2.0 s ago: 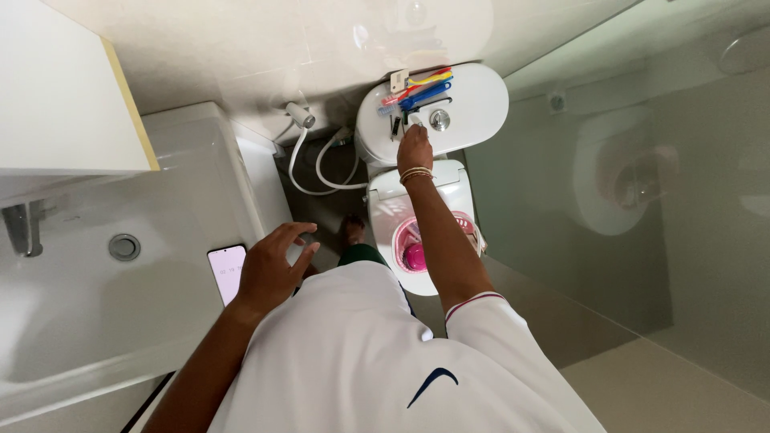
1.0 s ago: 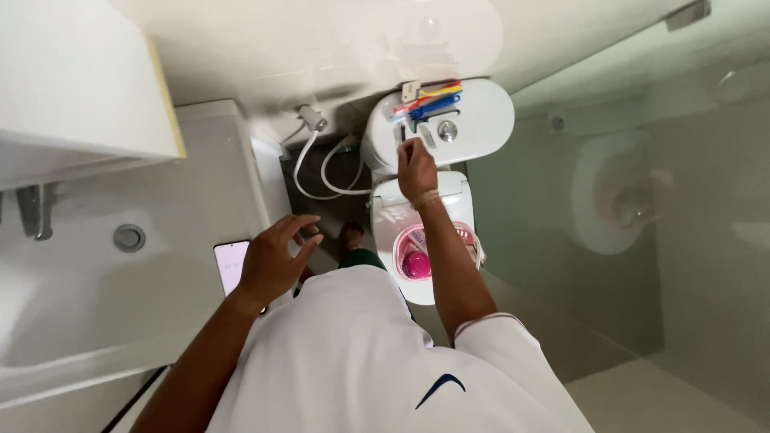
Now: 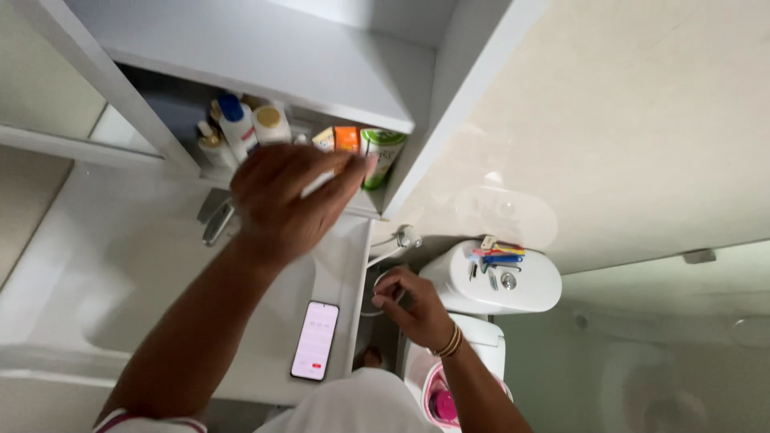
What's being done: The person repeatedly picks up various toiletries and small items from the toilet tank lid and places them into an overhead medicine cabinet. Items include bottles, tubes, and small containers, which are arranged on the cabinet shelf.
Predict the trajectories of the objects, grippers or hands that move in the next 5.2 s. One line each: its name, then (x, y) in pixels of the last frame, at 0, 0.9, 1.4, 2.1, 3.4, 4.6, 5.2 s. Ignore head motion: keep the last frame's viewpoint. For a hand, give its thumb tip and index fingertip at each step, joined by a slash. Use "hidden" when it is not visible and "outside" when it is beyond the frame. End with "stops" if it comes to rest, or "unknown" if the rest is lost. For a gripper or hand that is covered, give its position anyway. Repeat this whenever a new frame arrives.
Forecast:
black hairpin: (424, 241) (419, 90) (427, 83) (431, 55) hidden hidden hidden
black hairpin: (467, 273) (467, 273) (467, 273) (467, 273) (467, 273) (467, 273) (447, 275)
left hand: (362, 166)/(372, 166) (397, 101)/(409, 108) (416, 129)/(418, 113) (415, 128)/(423, 75) (431, 343)/(436, 336) (428, 353)/(428, 341) (417, 344)/(417, 333)
right hand: (374, 297)/(376, 290) (351, 287)/(355, 286) (352, 275)/(356, 275) (353, 274)/(356, 274) (472, 280)/(479, 286) (475, 283)/(480, 286) (458, 284)/(457, 286)

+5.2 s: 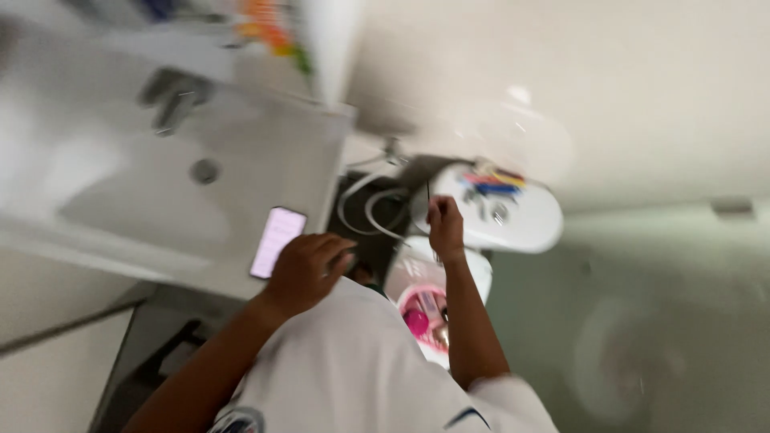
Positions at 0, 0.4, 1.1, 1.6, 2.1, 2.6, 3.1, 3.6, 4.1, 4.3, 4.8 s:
black hairpin: (428, 195) (372, 213) (153, 284) (156, 258) (141, 223) (203, 107) outside outside outside outside outside
left hand: (350, 255)/(354, 244) (290, 250)/(297, 240) (125, 315)/(143, 310) (115, 291)/(124, 286) (90, 245)/(102, 239) outside/(5, 20) outside outside outside outside outside
right hand: (432, 204)/(432, 206) (299, 247)/(295, 249) (178, 280)/(184, 283) (183, 254)/(187, 258) (166, 229)/(171, 232) (177, 171)/(185, 161) (187, 135)/(187, 128) (222, 60)/(229, 53) (215, 40)/(226, 32) (217, 37)/(227, 26) (215, 35)/(219, 21)

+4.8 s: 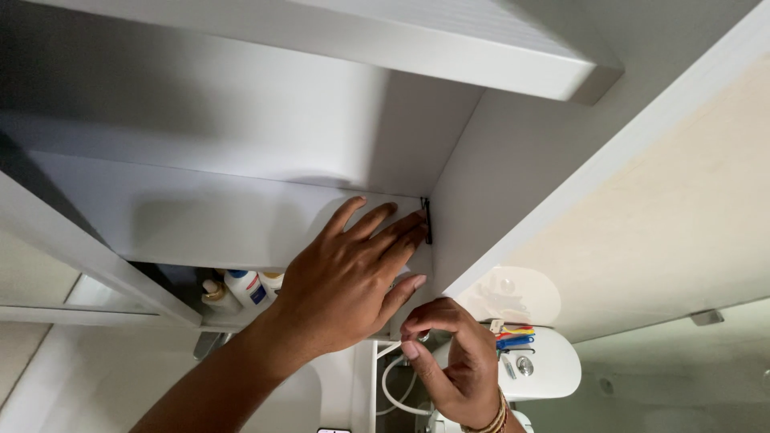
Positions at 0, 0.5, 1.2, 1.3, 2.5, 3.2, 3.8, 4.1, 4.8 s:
silver nail clipper: (509, 367) (509, 367) (509, 367) (509, 367) (520, 378) (400, 413) (400, 225) (416, 224) (421, 220)
left hand: (422, 277)/(415, 240) (417, 300)/(424, 276) outside outside outside (394, 423)/(404, 404) (411, 219)/(401, 217) (429, 214)/(408, 223) (410, 236)/(410, 232)
right hand: (408, 339)/(410, 330) (416, 346)/(418, 337) (492, 388)/(492, 389) (504, 387)/(510, 386) (509, 375)/(512, 373) (397, 418)/(412, 406) (404, 310)/(434, 288) (402, 307)/(421, 285) (398, 308)/(421, 287)

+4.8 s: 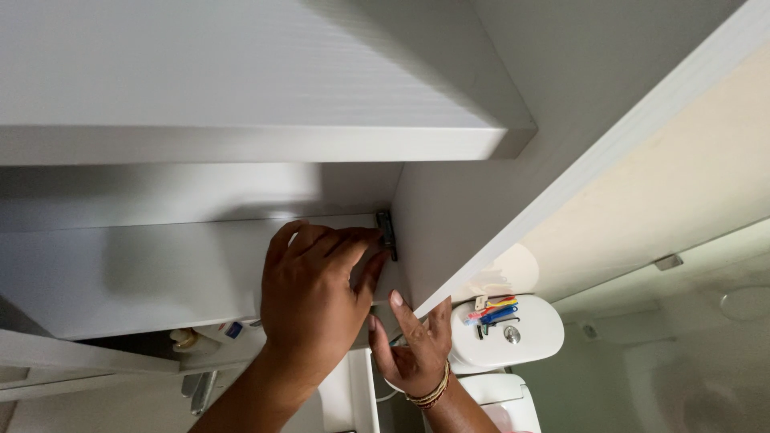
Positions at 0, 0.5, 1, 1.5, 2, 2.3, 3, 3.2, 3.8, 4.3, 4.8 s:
dark metal nail clipper: (479, 332) (479, 332) (479, 332) (479, 332) (478, 331) (477, 333) (457, 354) (435, 367) (353, 263) (366, 222) (363, 222)
left hand: (376, 249)/(375, 245) (383, 252)/(375, 243) (420, 416)/(426, 406) (457, 432)/(456, 427) (448, 426)/(451, 422) (446, 421)/(448, 416) (443, 397)/(451, 379) (419, 406)/(440, 376) (366, 281)/(348, 240) (366, 247)/(357, 223) (366, 250)/(347, 231)
right hand: (377, 317)/(396, 296) (374, 324)/(388, 302) (418, 349)/(432, 329) (476, 342)/(483, 343) (475, 335)/(480, 333) (476, 337)/(479, 336) (457, 368)/(464, 359) (435, 385)/(438, 374) (380, 349)/(389, 328) (364, 349)/(368, 332) (362, 347)/(367, 331)

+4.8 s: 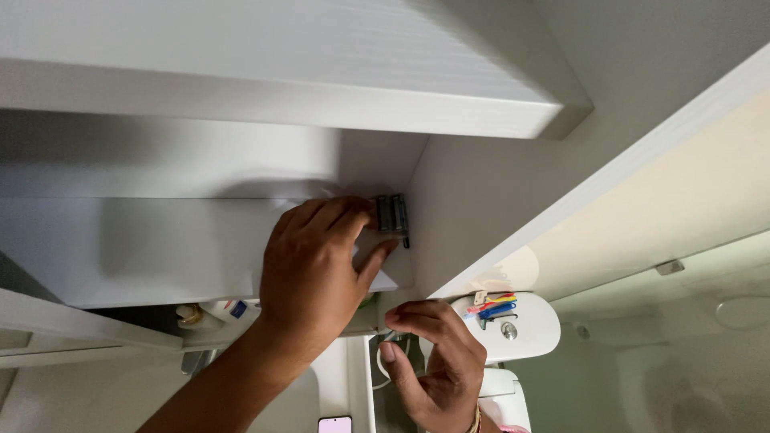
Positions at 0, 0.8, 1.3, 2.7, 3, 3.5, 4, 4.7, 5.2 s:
black and silver razor: (500, 319) (500, 319) (500, 319) (499, 327) (486, 348) (431, 382) (363, 336) (356, 210) (362, 211)
left hand: (387, 242)/(370, 221) (413, 317)/(396, 297) (444, 422)/(437, 421) (433, 419)/(427, 412) (433, 408)/(432, 396) (434, 392)/(427, 384) (346, 330)/(338, 325) (338, 216)/(340, 212) (345, 214)/(342, 215)
right hand: (385, 339)/(389, 323) (428, 348)/(427, 330) (468, 335)/(467, 333) (493, 334)/(495, 339) (490, 354)/(495, 357) (447, 395)/(456, 391) (405, 403)/(410, 347) (365, 368)/(373, 342) (363, 363)/(367, 345)

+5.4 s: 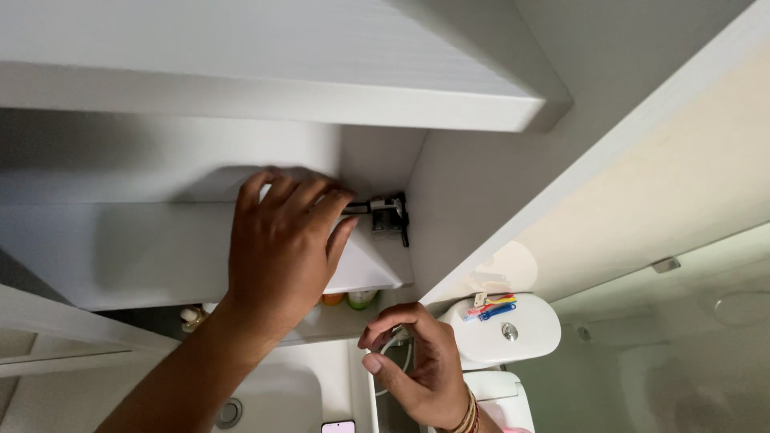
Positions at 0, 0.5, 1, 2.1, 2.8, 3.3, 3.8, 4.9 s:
blue disposable razor: (497, 310) (497, 310) (497, 310) (497, 310) (504, 321) (509, 367) outside (357, 245)
left hand: (351, 213)/(344, 203) (386, 404)/(389, 390) outside outside/(449, 429) outside/(457, 428) (472, 425)/(464, 401) outside/(427, 414) (337, 252)/(335, 251)
right hand: (366, 352)/(371, 335) (398, 395)/(405, 384) outside (499, 330)/(501, 318) (501, 328)/(494, 323) (502, 368)/(499, 360) (455, 431)/outside (393, 344)/(400, 331)

